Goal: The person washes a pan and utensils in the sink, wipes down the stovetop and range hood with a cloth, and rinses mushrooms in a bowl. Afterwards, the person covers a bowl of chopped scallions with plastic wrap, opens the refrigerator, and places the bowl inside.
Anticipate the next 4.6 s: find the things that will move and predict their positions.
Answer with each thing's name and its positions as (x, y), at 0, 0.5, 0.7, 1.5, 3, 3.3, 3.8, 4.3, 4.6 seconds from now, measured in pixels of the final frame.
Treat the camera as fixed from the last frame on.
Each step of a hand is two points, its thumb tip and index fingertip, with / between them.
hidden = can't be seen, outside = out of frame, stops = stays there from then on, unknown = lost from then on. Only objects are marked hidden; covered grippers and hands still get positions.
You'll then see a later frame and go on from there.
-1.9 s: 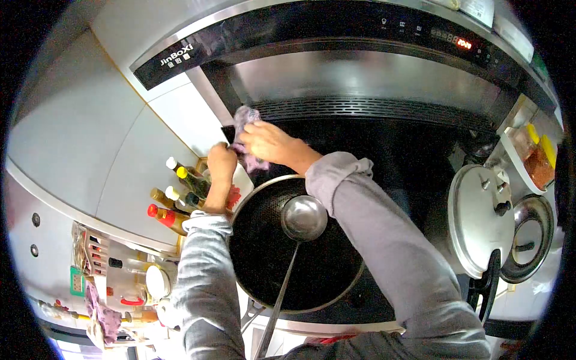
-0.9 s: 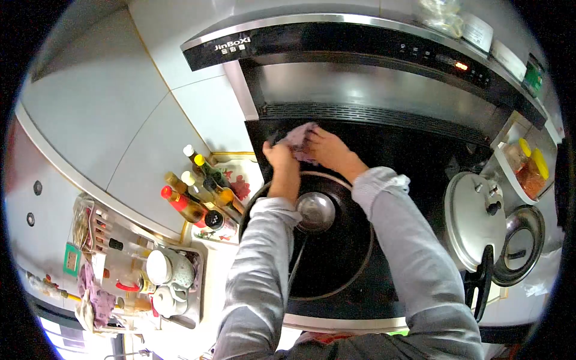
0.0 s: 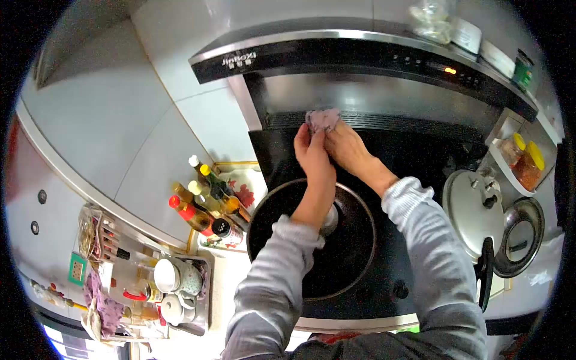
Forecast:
purple cleaning cloth: (322, 121) (332, 25) (265, 24) (173, 303) hidden outside outside outside outside
left hand: (317, 131)/(307, 122) (349, 46)/(341, 25) (253, 36)/(248, 41) (186, 326)/(152, 320) unknown
right hand: (327, 143)/(318, 127) (357, 43)/(349, 26) (267, 41)/(270, 35) (179, 282)/(154, 272) outside outside outside outside outside

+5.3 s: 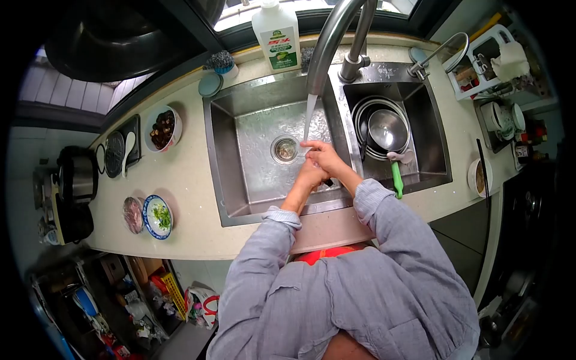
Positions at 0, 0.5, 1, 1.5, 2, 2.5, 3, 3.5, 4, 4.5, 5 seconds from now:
purple cleaning cloth: (322, 175) (317, 163) (306, 153) (317, 170) (324, 160) (353, 96) (383, 59) (311, 125) (291, 146) (312, 153) (303, 181)
left hand: (330, 172)/(326, 160) (324, 166)/(317, 166) (306, 140)/(298, 132) (328, 176)/(325, 165) (334, 166)/(322, 158) (347, 108)/(350, 97) (381, 75)/(381, 65) (306, 127)/(304, 123) (281, 143)/(285, 143) (302, 142)/(306, 152) (309, 178)/(306, 172)
right hand: (309, 155)/(301, 145) (318, 147)/(312, 150) (304, 136)/(299, 124) (309, 152)/(300, 143) (325, 145)/(319, 145) (370, 117)/(364, 109) (389, 75)/(390, 63) (325, 123)/(321, 115) (298, 153)/(297, 148) (308, 139)/(305, 138) (287, 170)/(277, 163)

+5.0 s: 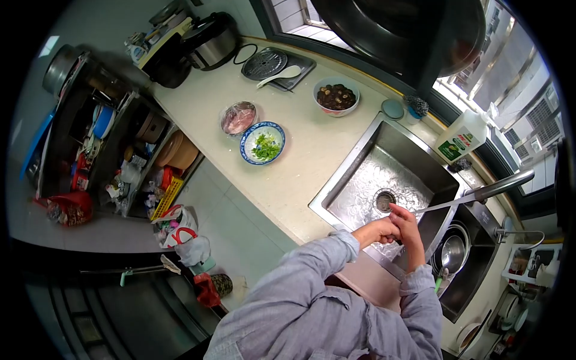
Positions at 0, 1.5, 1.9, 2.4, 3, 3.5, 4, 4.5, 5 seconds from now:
purple cleaning cloth: (394, 234) (241, 186) (203, 140) (197, 100) (215, 71) (198, 114) (222, 157) (291, 219) (336, 238)
left hand: (400, 236)/(401, 231) (238, 184)/(236, 175) (201, 153)/(202, 142) (193, 109)/(194, 103) (211, 81)/(213, 74) (193, 121)/(194, 120) (213, 169)/(217, 162) (153, 312)/(154, 327) (241, 338)/(244, 353)
right hand: (393, 218)/(390, 206) (247, 193)/(245, 178) (204, 147)/(208, 134) (196, 106)/(202, 96) (215, 76)/(218, 69) (197, 120)/(200, 112) (219, 165)/(223, 157) (300, 230)/(309, 221) (344, 249)/(356, 241)

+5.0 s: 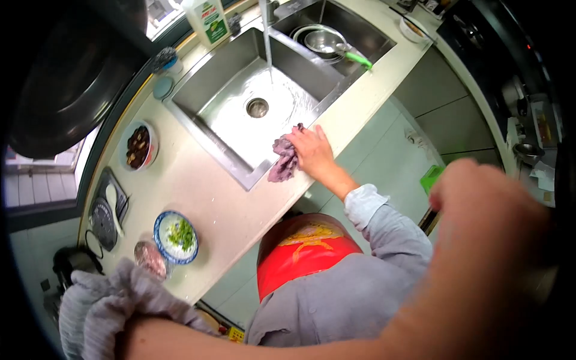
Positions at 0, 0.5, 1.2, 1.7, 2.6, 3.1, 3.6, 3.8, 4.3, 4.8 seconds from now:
purple cleaning cloth: (285, 157) (265, 71) (270, 82) (271, 74) (270, 101) (276, 100) (213, 134) (197, 169) (206, 176) (206, 176)
left hand: (436, 271)/(461, 260) (262, 66)/(257, 64) (270, 71)/(256, 75) (258, 75)/(262, 71) (275, 96)/(274, 102) (282, 98)/(273, 106) (192, 132)/(201, 129) (153, 145)/(160, 145) (184, 122)/(185, 128) (162, 148)/(156, 148)
right hand: (299, 148)/(289, 134) (274, 65)/(271, 66) outside (266, 42)/(260, 39) (251, 90)/(242, 93) (267, 87)/(260, 89) (263, 96)/(259, 100) (251, 105)/(248, 109) (282, 22)/(279, 23) (250, 80)/(245, 82)

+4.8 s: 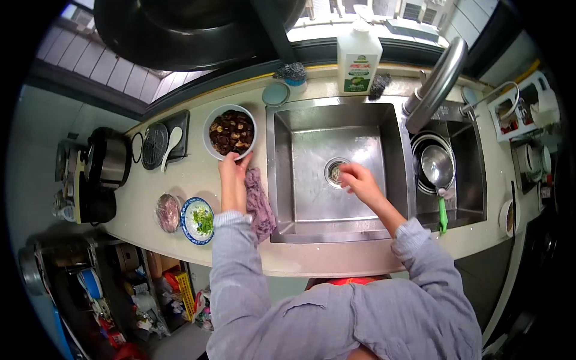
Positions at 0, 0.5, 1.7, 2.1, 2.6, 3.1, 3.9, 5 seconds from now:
white bowl of mushrooms: (229, 132) (351, 185) (347, 211) (346, 211) (343, 216) (345, 218) (343, 222) (347, 218)
left hand: (237, 155)/(233, 145) (338, 196)/(332, 171) (350, 213)/(365, 200) (345, 207)/(353, 196) (343, 207)/(346, 197) (343, 217)/(347, 205) (350, 218)/(348, 215) (356, 216)/(360, 212)
right hand: (343, 174)/(340, 168) (373, 192)/(368, 175) (372, 216)/(365, 199) (369, 215)/(362, 200) (367, 218)/(360, 202) (368, 220)/(361, 202) (366, 223)/(359, 206) (369, 223)/(363, 204)

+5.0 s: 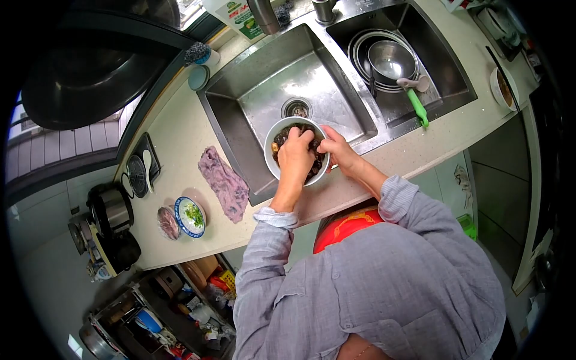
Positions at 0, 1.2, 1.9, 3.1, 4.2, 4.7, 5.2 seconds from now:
white bowl of mushrooms: (298, 151) (290, 119) (184, 127) (280, 108) (303, 108) (316, 102) (376, 59)
left hand: (309, 146)/(310, 140) (281, 141)/(284, 135) (193, 138)/(198, 133) (280, 137)/(276, 123) (304, 98)/(297, 89) (303, 95)/(298, 84) (368, 76)/(353, 64)
right hand: (321, 146)/(312, 130) (310, 105)/(304, 102) outside (299, 88)/(296, 80) (305, 116)/(307, 77) (340, 95)/(335, 74) (409, 21)/(403, 19)

